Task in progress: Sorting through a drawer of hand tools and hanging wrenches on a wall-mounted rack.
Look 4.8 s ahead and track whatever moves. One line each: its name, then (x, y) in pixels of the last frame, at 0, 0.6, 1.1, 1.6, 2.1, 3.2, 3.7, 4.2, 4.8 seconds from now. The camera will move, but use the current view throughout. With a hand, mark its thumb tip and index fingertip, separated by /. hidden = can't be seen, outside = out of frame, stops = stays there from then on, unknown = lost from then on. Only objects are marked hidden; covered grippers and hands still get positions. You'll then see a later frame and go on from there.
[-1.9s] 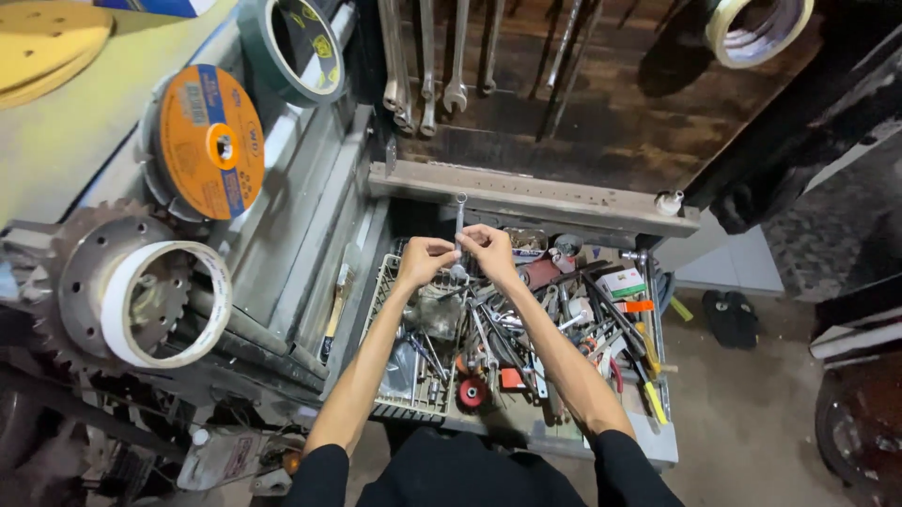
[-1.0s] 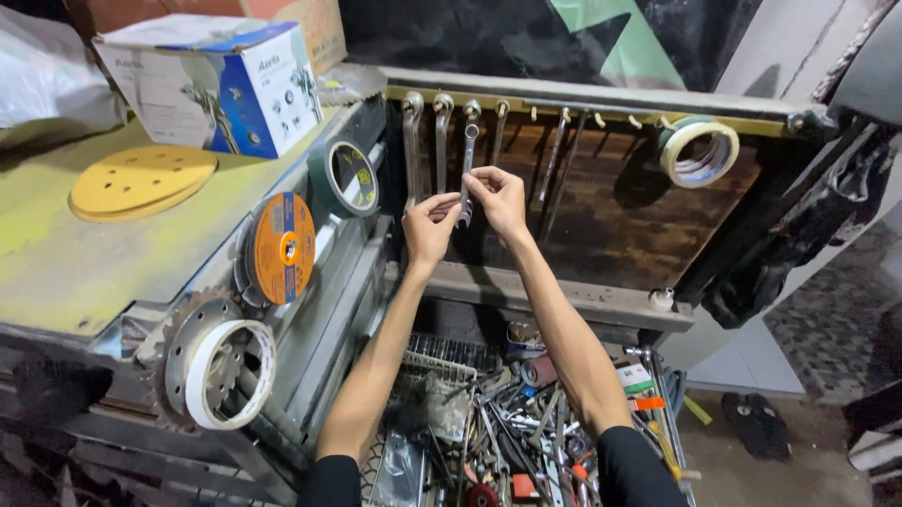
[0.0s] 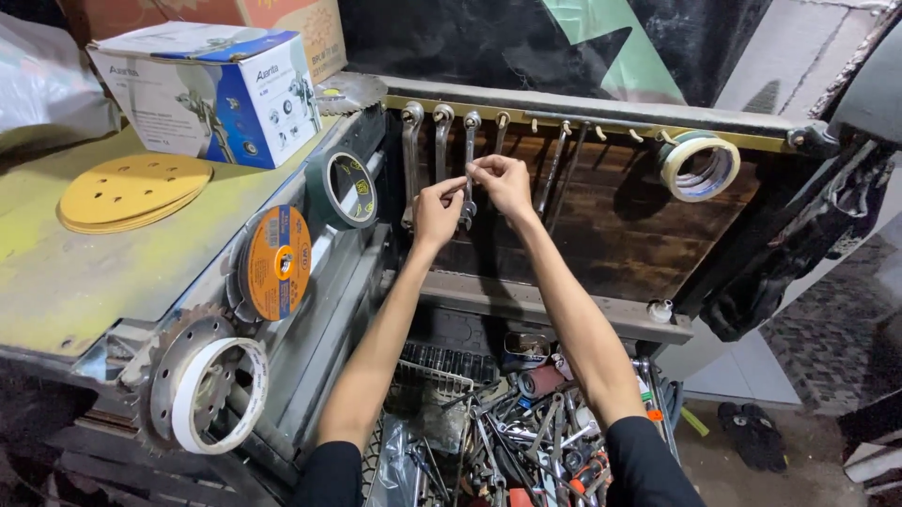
small silver combination wrench: hidden hidden hidden hidden hidden hidden (495, 462) (507, 448) (499, 425)
left hand: (460, 190)/(467, 176) (433, 215)/(443, 197) (451, 296)/(460, 286) (475, 385)/(485, 379) (474, 436)/(482, 429) (464, 460)/(474, 454) (462, 447)/(470, 432) (497, 454)/(502, 446) (498, 443)/(500, 434)
right hand: (466, 167)/(469, 162) (495, 196)/(493, 185) (512, 312)/(508, 305) (509, 419)/(510, 418) (521, 467)/(523, 461) (490, 469)/(491, 454) (503, 477)/(492, 471) (510, 453)/(508, 447) (497, 429)/(499, 423)

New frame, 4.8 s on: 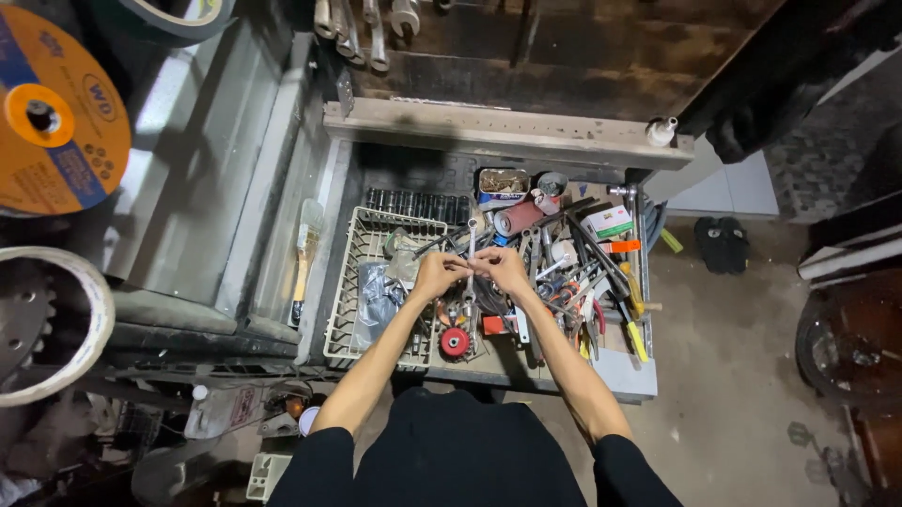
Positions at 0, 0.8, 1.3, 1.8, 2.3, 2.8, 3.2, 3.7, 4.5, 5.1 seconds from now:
small silver combination wrench: (471, 258) (460, 239) (446, 186) (417, 89) outside outside outside outside stops
left hand: (471, 274)/(473, 265) (459, 256)/(458, 248) (449, 201)/(447, 188) (425, 113)/(419, 97) (390, 12)/outside outside outside (425, 76)/(434, 63) (451, 259)/(458, 251) (498, 296)/(509, 280)
right hand: (469, 262)/(472, 255) (455, 248)/(459, 241) (443, 193)/(445, 185) (420, 102)/(421, 92) outside outside outside (443, 40)/(435, 32) (517, 240)/(518, 235) (523, 279)/(527, 271)

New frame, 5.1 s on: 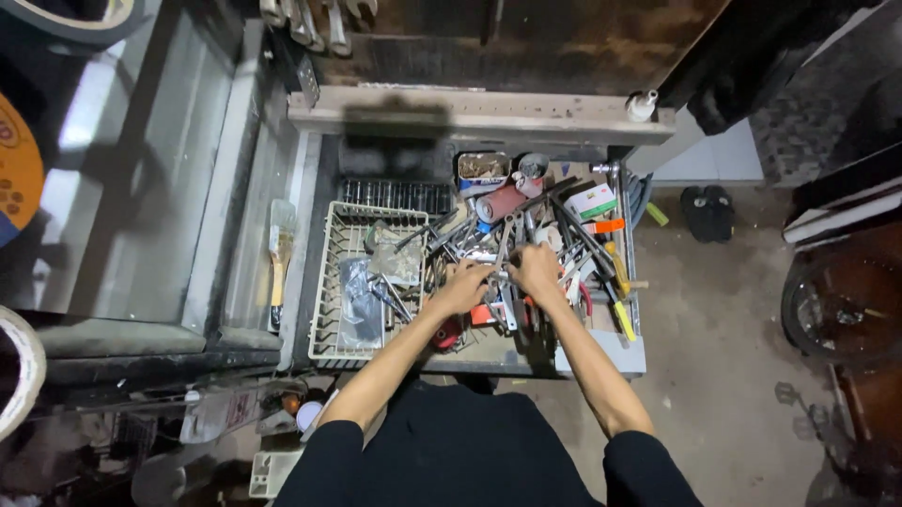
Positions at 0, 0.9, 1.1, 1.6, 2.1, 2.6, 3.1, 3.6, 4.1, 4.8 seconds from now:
silver ratcheting wrench: hidden hidden hidden hidden (555, 253) (501, 245) (485, 236) (456, 197) (398, 100) outside
left hand: (486, 287)/(496, 270) (490, 274)/(499, 268) (494, 277)/(500, 273) (475, 268)/(483, 264) (469, 250)/(479, 247) (504, 251)/(499, 246) (488, 247)/(482, 236) (460, 215)/(456, 204) (406, 120)/(401, 104) outside
right hand: (510, 268)/(514, 259) (512, 266)/(519, 259) (512, 261)/(518, 255) (533, 256)/(533, 246) (546, 256)/(546, 246) (502, 263)/(508, 250) (500, 242)/(503, 233) (456, 204)/(458, 196) (389, 103)/(390, 85) outside

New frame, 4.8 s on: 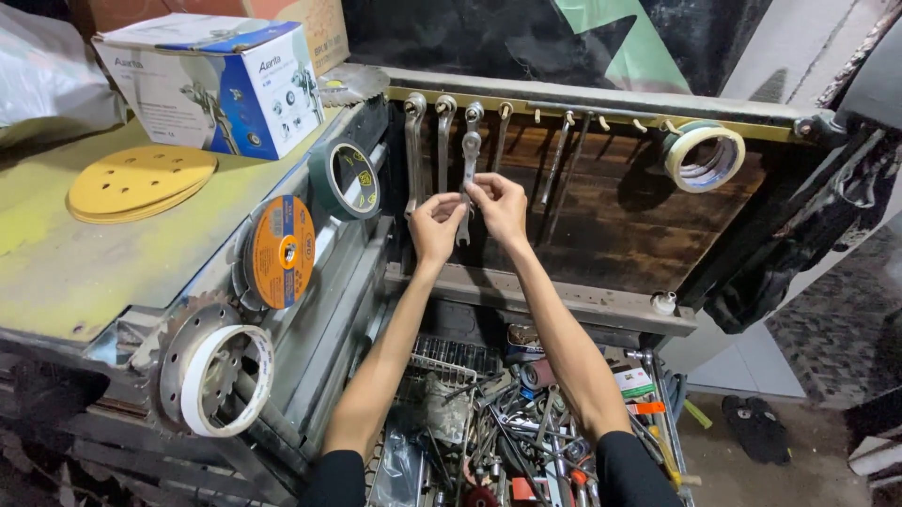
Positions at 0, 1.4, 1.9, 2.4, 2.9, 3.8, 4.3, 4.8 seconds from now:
silver ratcheting wrench: (468, 187) (466, 157) (465, 154) (462, 146) (468, 153) (470, 149) (468, 150) (462, 148)
left hand: (466, 206)/(461, 193) (460, 179)/(459, 162) (469, 180)/(457, 163) (453, 171)/(456, 159) (458, 172)/(464, 159) (454, 172)/(463, 148) (451, 178)/(459, 150) (469, 176)/(480, 165)
right hand: (468, 185)/(469, 174) (467, 155)/(470, 144) (461, 154)/(467, 146) (456, 149)/(468, 137) (466, 155)/(472, 141) (468, 152)/(474, 141) (470, 161)/(471, 150) (513, 159)/(515, 151)

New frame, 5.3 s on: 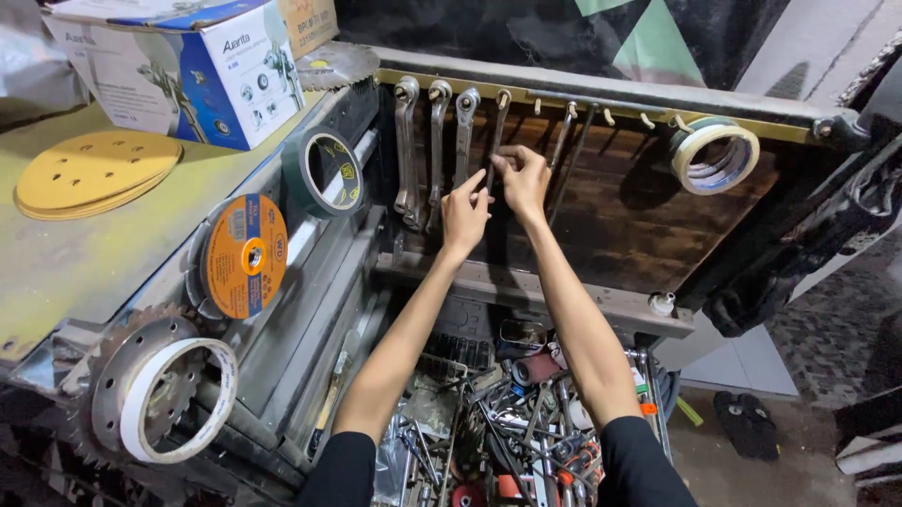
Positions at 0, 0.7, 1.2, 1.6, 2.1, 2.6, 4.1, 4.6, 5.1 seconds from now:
dull steel ring wrench: (496, 144) (496, 170) (429, 174) (402, 170) (410, 156) (419, 154) (452, 167) stops
shiny offset ring wrench: (560, 144) (560, 144) (560, 144) (560, 144) (560, 144) (560, 144) (560, 144) (560, 157) (568, 169)
left hand: (485, 191)/(487, 170) (485, 194)/(486, 183) (434, 195)/(431, 185) (415, 192)/(415, 182) (419, 189)/(420, 173) (418, 198)/(422, 174) (515, 213)/(524, 198) (545, 206)/(544, 181) (554, 207)/(555, 190)
right hand: (495, 156)/(498, 147) (491, 172)/(493, 163) (439, 174)/(442, 164) (421, 171)/(424, 163) (425, 165)/(428, 158) (432, 185)/(426, 171) (553, 190)/(552, 177) (548, 175)/(550, 164) (555, 179)/(555, 169)

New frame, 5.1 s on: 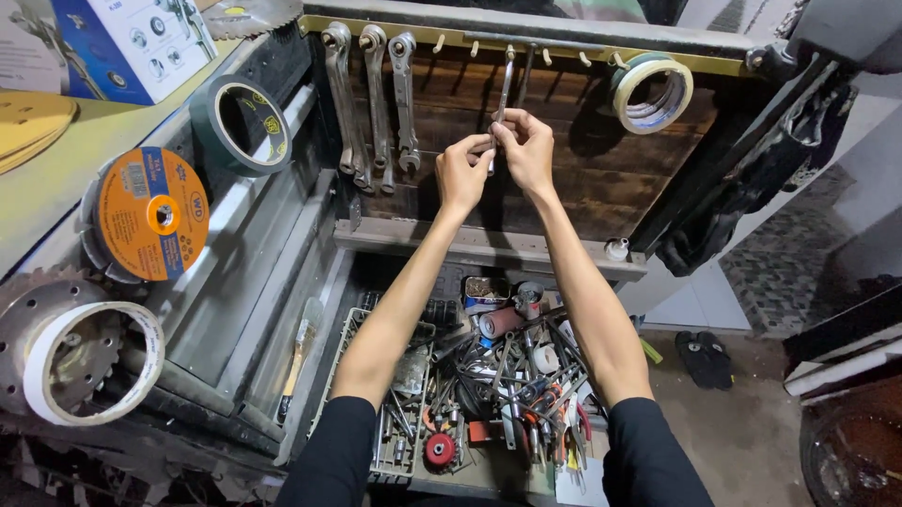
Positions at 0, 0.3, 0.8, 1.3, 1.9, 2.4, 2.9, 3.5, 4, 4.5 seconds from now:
shiny offset ring wrench: (500, 110) (501, 108) (448, 117) (359, 106) (354, 100) (356, 98) (357, 100) (362, 101) hidden hidden
left hand: (493, 153)/(493, 135) (493, 153)/(492, 138) (448, 155)/(445, 144) (367, 151)/(363, 137) (359, 143)/(356, 131) (349, 156)/(357, 136) (352, 154)/(362, 135) (375, 185)/(377, 176) (417, 298)/(420, 291) (448, 394)/(455, 381)
right hand: (493, 124)/(492, 112) (493, 124)/(492, 113) (445, 130)/(444, 118) (363, 119)/(362, 110) (354, 110)/(354, 102) (369, 130)/(362, 117) (373, 131)/(358, 110) (409, 173)/(399, 163) (495, 300)/(487, 292) (490, 394)/(489, 388)

